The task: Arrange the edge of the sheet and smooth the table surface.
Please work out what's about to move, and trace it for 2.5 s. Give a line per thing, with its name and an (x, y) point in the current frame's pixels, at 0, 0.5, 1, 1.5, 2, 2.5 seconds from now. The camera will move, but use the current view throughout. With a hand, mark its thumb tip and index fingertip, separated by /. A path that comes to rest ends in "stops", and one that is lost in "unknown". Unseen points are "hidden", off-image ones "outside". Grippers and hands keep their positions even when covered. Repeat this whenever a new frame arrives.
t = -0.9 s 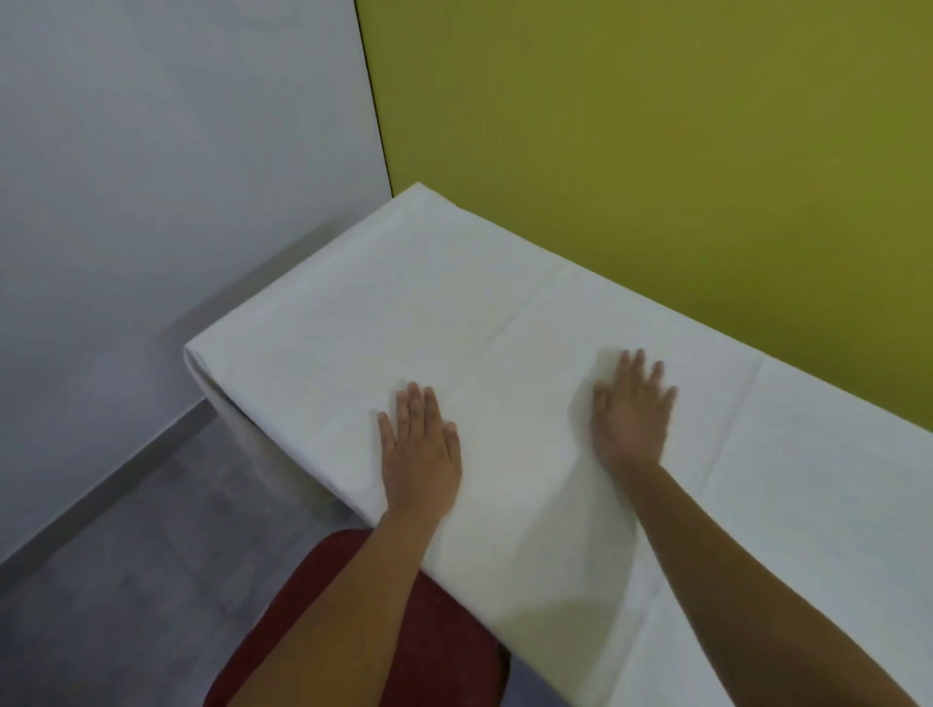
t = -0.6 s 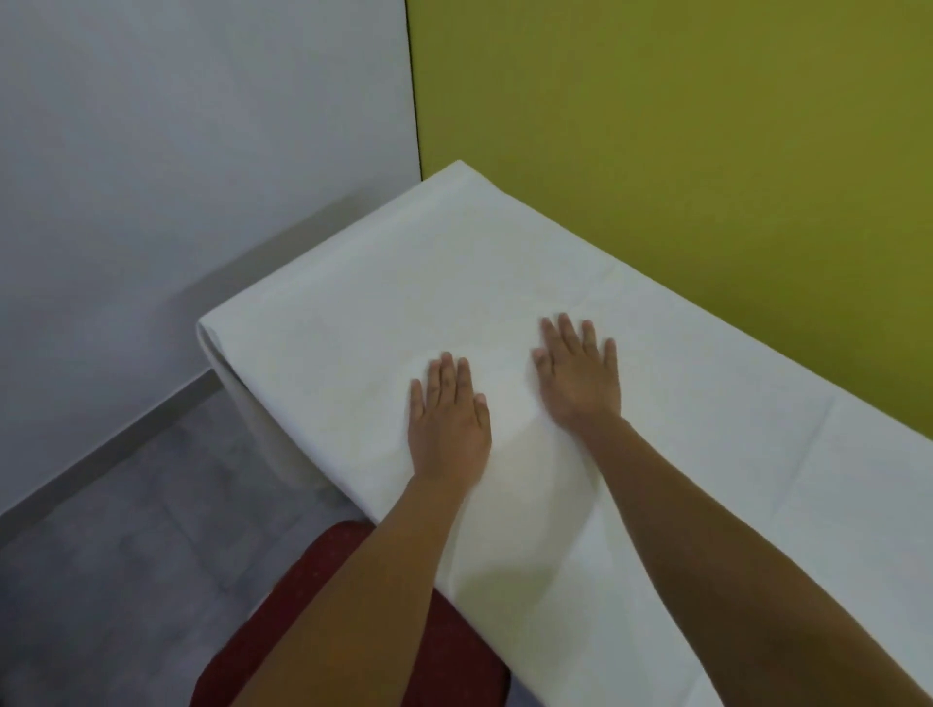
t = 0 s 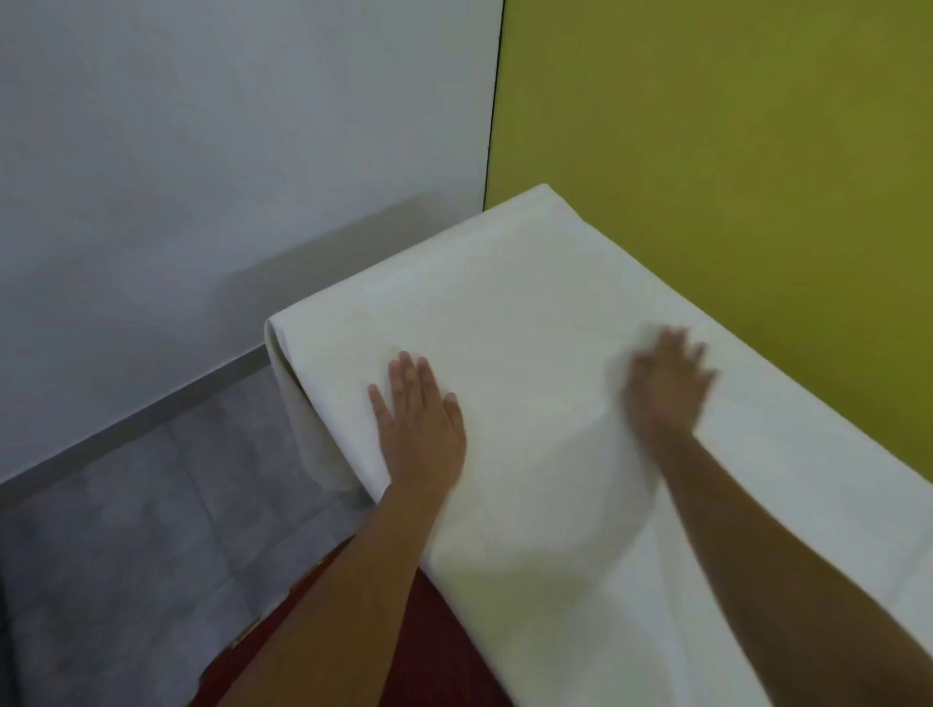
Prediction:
left hand: (443, 393)/(411, 357) (422, 331)/(387, 303) (439, 382)/(401, 348) (503, 487)/(479, 436) (569, 627)/(544, 552) outside/(655, 699)
right hand: (646, 359)/(673, 336) (581, 287)/(587, 266) (718, 359)/(743, 340) (828, 566)/(854, 535) outside outside

